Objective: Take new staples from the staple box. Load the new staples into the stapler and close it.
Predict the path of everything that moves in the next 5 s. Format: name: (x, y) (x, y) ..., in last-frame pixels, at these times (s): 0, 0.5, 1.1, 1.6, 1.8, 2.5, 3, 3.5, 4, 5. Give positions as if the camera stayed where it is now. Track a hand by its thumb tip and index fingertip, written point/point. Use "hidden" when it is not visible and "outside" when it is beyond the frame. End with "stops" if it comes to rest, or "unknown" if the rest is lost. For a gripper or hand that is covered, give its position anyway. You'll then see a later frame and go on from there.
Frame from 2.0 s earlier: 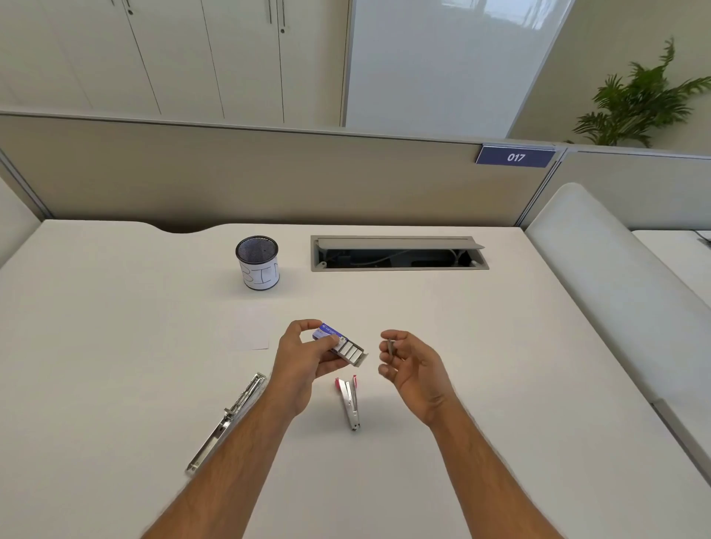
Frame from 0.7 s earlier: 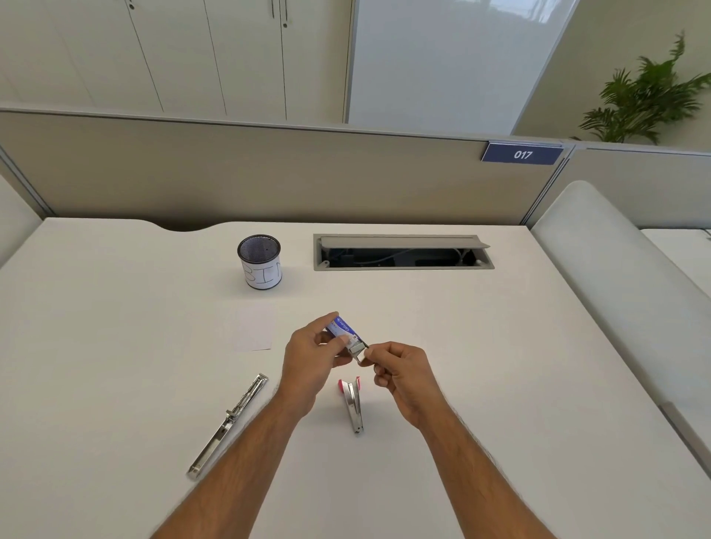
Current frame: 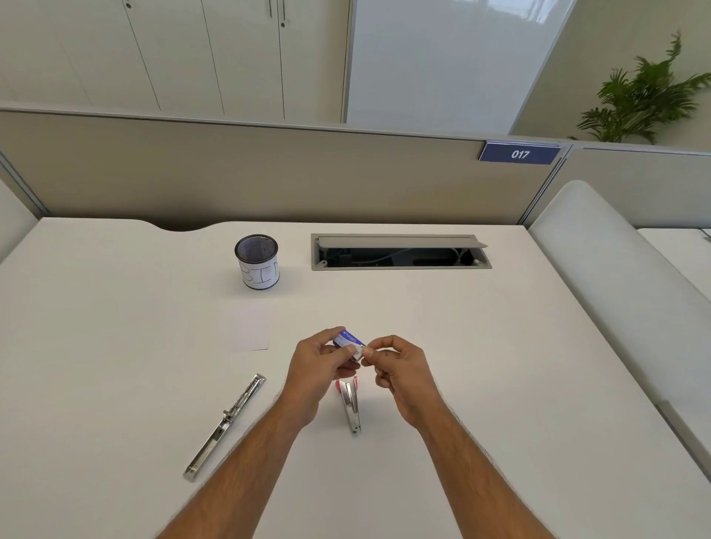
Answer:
small blue staple box: (349, 342) (367, 346) (429, 330) (423, 335) stops
strip of staples: hidden hidden hidden hidden hidden hidden (268, 372) (252, 378) hidden hidden
left hand: (354, 348)/(348, 331) (370, 350)/(359, 335) (342, 345)/(344, 342) (348, 346)/(351, 342) (349, 348)/(353, 346) (331, 356)/(323, 361) (269, 373)/(268, 381) (249, 386)/(249, 382) (200, 400)/(207, 396) (216, 423)/(225, 413)
right hand: (365, 351)/(367, 352) (368, 357)/(372, 352) (429, 339)/(434, 342) (419, 346)/(429, 346) (414, 344)/(432, 344) (342, 345)/(333, 351) (278, 380)/(268, 362) (257, 383)/(255, 377) (250, 390)/(250, 389) (251, 401)/(249, 403)

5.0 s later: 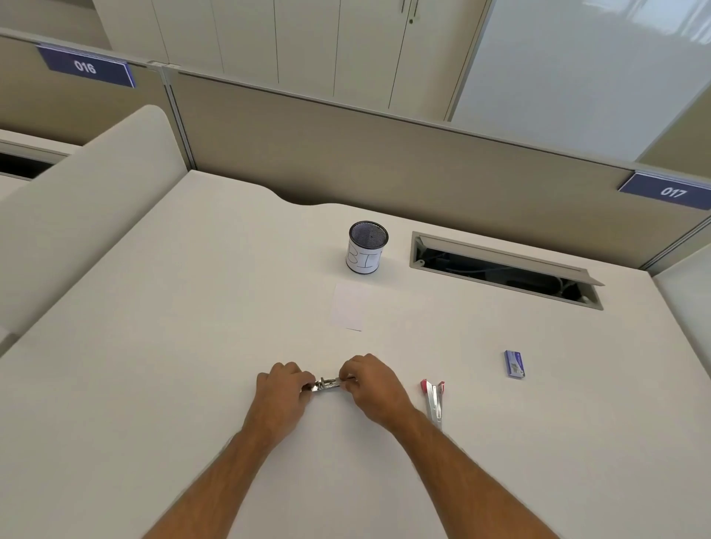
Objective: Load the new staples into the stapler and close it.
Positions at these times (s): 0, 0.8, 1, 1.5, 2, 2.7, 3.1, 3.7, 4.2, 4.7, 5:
plain silver metal stapler: (321, 386) (321, 386) (321, 386) (320, 387) (323, 386) (329, 393) (333, 391) (343, 387) (361, 374) (362, 370) (351, 372)
left hand: (309, 385)/(316, 378) (310, 385)/(316, 378) (310, 386)/(316, 379) (312, 385)/(317, 379) (311, 384)/(317, 378) (327, 394)/(322, 398) (329, 398)/(320, 406) (333, 399)/(330, 403) (346, 386)/(349, 368) (343, 388)/(349, 337) (340, 385)/(343, 361)
right hand: (345, 376)/(342, 377) (342, 375)/(338, 377) (344, 376)/(340, 378) (337, 391)/(327, 378) (344, 390)/(345, 379) (343, 377)/(343, 396) (351, 379)/(345, 387) (355, 378)/(370, 363) (364, 369)/(364, 344) (355, 389)/(353, 351) (357, 383)/(354, 375)

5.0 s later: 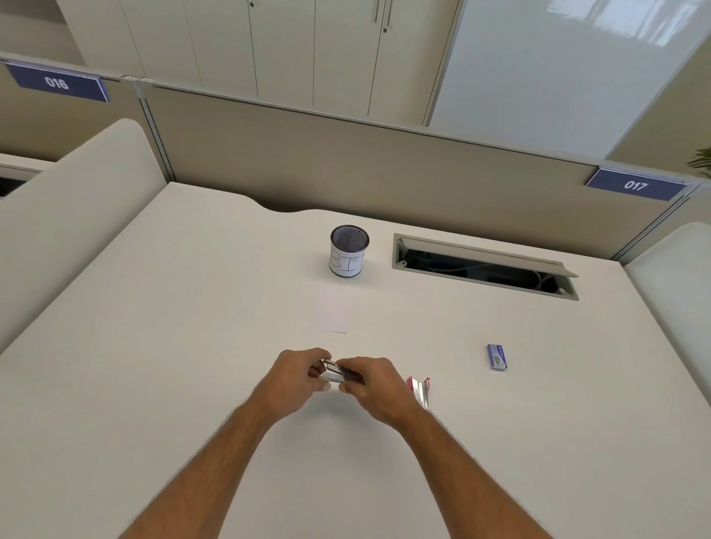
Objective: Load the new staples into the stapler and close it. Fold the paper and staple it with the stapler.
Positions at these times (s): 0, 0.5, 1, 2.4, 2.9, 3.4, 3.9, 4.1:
plain silver metal stapler: (337, 373) (333, 374) (324, 371) (319, 385) stops
small white paper slip: (332, 310) (332, 310) (332, 310) (334, 307) (343, 317) (363, 308) (368, 318) (368, 320)
left hand: (327, 387)/(329, 363) (321, 383)/(325, 361) (296, 348)/(306, 335) (339, 307)/(330, 279) (342, 316)/(335, 273) (354, 322)/(350, 318) (353, 318)/(348, 316) (353, 317)/(354, 290)
right hand: (343, 384)/(340, 376) (340, 381)/(344, 386) (321, 373)/(333, 375) (329, 338)/(344, 333) (359, 305)/(371, 304) (377, 323)/(377, 318) (385, 325)/(380, 322) (387, 315)/(381, 325)

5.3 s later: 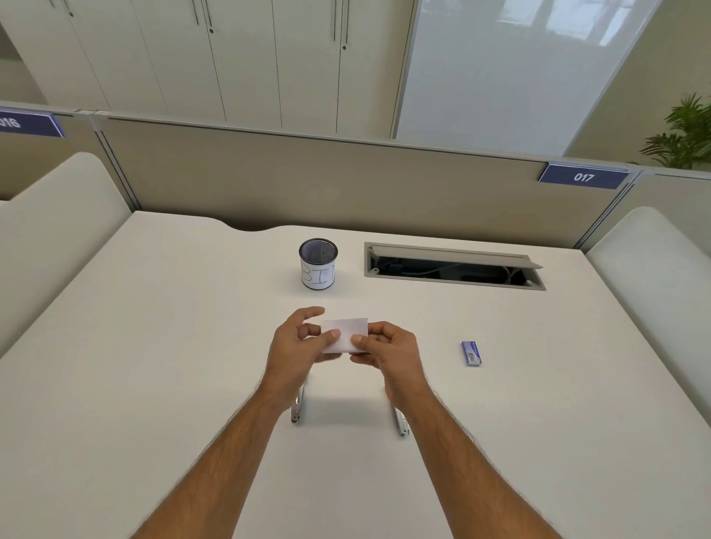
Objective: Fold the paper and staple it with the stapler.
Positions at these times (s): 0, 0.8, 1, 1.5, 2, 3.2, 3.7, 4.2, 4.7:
plain silver metal stapler: (298, 401) (298, 401) (298, 401) (298, 401) (298, 401) (297, 371) (302, 359) (308, 355) (308, 351)
small white paper slip: (344, 335) (343, 327) (341, 327) (341, 330) (346, 347) (257, 340) (289, 340) (299, 339) (301, 342)
left hand: (335, 334)/(327, 316) (346, 341)/(346, 344) (344, 342)/(344, 349) (348, 345)/(312, 357) (335, 348)/(338, 349) (248, 344)/(249, 351) (280, 345)/(281, 351) (287, 337)/(294, 344) (302, 337)/(297, 353)
right hand: (355, 340)/(357, 336) (351, 341)/(357, 331) (358, 341)/(361, 334) (362, 339)/(365, 336) (366, 341)/(361, 336) (291, 362)/(289, 353) (296, 347)/(291, 359) (302, 343)/(306, 364) (304, 345)/(309, 361)

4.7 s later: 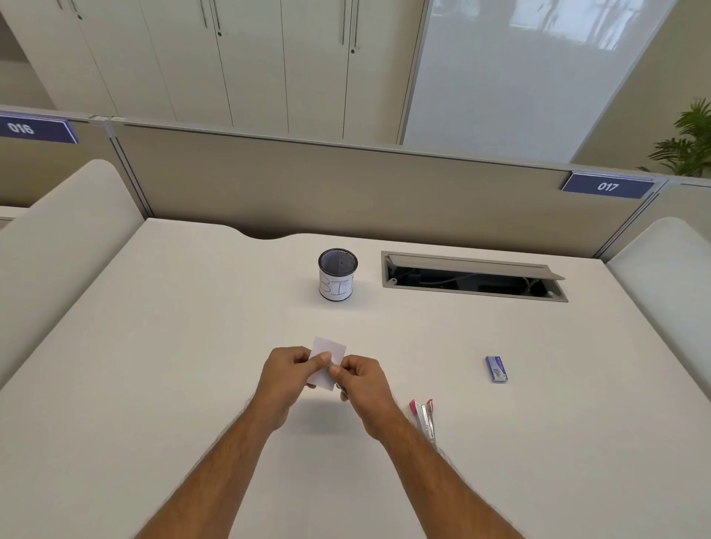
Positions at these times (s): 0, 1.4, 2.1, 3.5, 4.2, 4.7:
plain silver metal stapler: (334, 370) (318, 410) (326, 418) stops
small white paper slip: (327, 360) (300, 349) (352, 351) (365, 316) (347, 255) (335, 268)
left hand: (328, 355)/(323, 371) (288, 360)/(287, 355) (329, 355)/(344, 347) (350, 325)/(349, 321) (331, 297)/(333, 294) (326, 297)/(328, 293)
right hand: (329, 363)/(335, 380) (319, 401)/(332, 385) (358, 347)/(359, 354) (383, 329)/(381, 330) (365, 258)/(361, 262) (352, 256)/(349, 260)

